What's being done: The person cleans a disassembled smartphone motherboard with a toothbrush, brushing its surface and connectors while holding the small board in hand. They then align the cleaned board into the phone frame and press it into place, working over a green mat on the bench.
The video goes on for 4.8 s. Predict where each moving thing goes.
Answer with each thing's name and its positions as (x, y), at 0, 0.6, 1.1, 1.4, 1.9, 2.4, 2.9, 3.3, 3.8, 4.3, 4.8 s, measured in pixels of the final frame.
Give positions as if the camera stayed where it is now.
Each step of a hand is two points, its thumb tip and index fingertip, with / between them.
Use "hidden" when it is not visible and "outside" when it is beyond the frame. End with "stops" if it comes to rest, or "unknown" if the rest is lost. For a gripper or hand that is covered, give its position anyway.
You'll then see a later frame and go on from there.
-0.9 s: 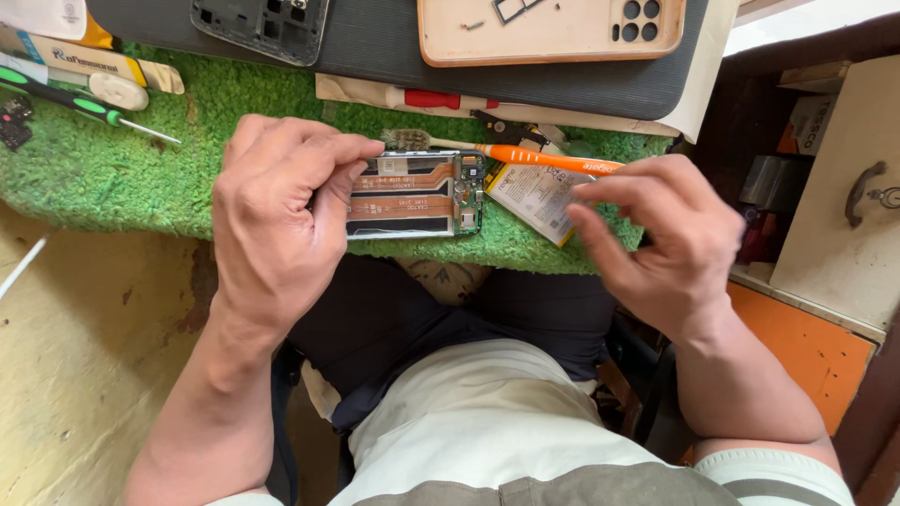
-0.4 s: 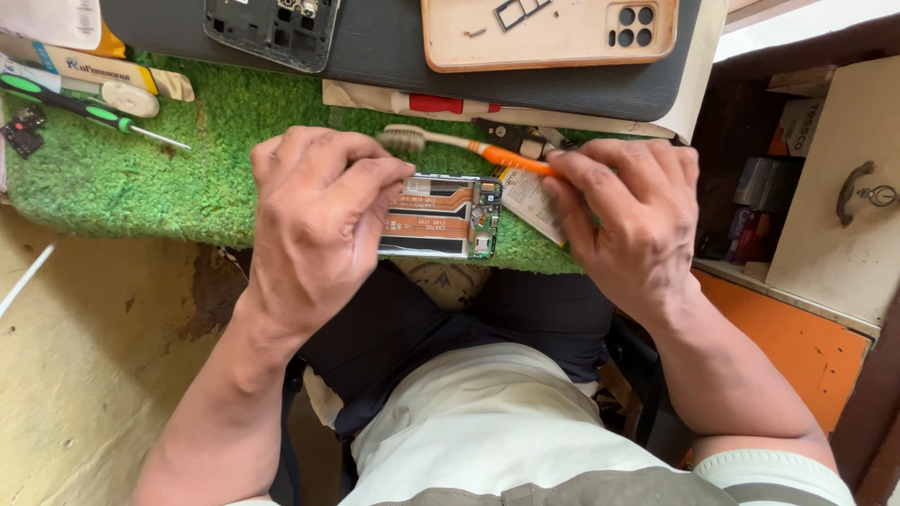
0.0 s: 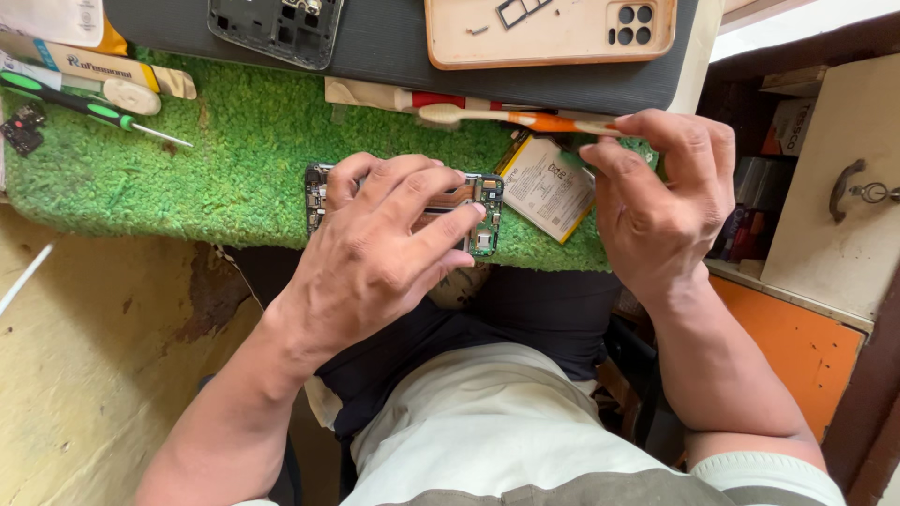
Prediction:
disassembled smartphone: (404, 211) (405, 210) (407, 210) (404, 214) (406, 223) (413, 227) (415, 227) stops
thin flat metal pry tool: hidden hidden (599, 168) (553, 191) (522, 230) (527, 242) (529, 244) (528, 241) (527, 238) (525, 240) (533, 240)
left hand: (467, 260)/(474, 212) (475, 251)/(471, 197) (480, 232)/(475, 209) (470, 238)/(479, 209) (473, 252)/(481, 225) (480, 258)/(488, 230) (484, 258)/(490, 228) stops
right hand: (600, 148)/(591, 139) (587, 157)/(596, 145) (621, 153)/(630, 155) (575, 194)/(571, 177) (531, 242)/(532, 233) (538, 247)/(539, 244) (537, 245)/(539, 246) (539, 243)/(532, 242) (535, 242)/(531, 237) (536, 243)/(531, 239) (544, 246)/(542, 240)

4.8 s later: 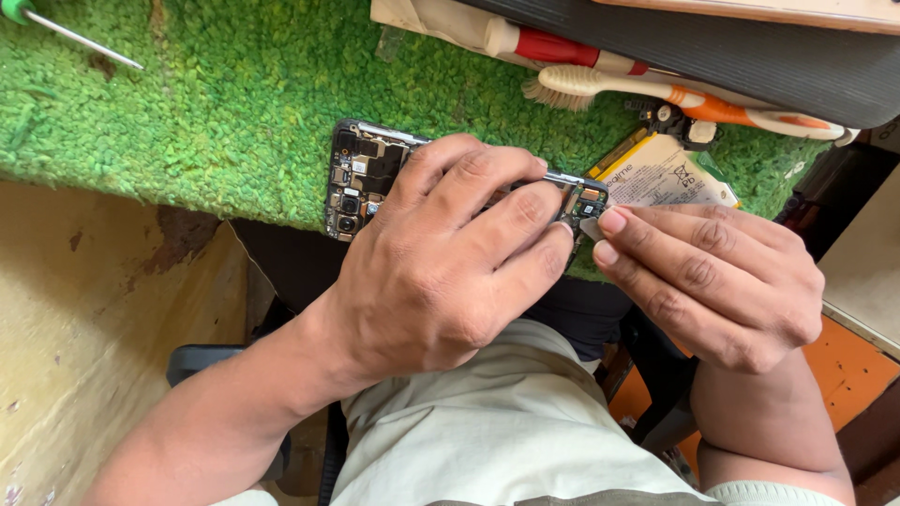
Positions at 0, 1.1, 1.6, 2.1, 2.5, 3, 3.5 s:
disassembled smartphone: (464, 204) (446, 207) (443, 211) (447, 206) stops
thin flat metal pry tool: (596, 233) (576, 246) (566, 249) (565, 252) (565, 246) (567, 245) (576, 248)
left hand: (544, 265)/(555, 225) (545, 256)/(539, 233) (534, 254)/(529, 234) (530, 254)/(536, 226) (536, 243)/(547, 216) (533, 245)/(540, 216) (548, 259)/(556, 220)
right hand: (609, 243)/(608, 237) (584, 258)/(583, 256) (577, 262)/(577, 257) (579, 260)/(574, 254) (576, 255)/(574, 247) (579, 248)/(576, 247) (589, 254)/(590, 248)

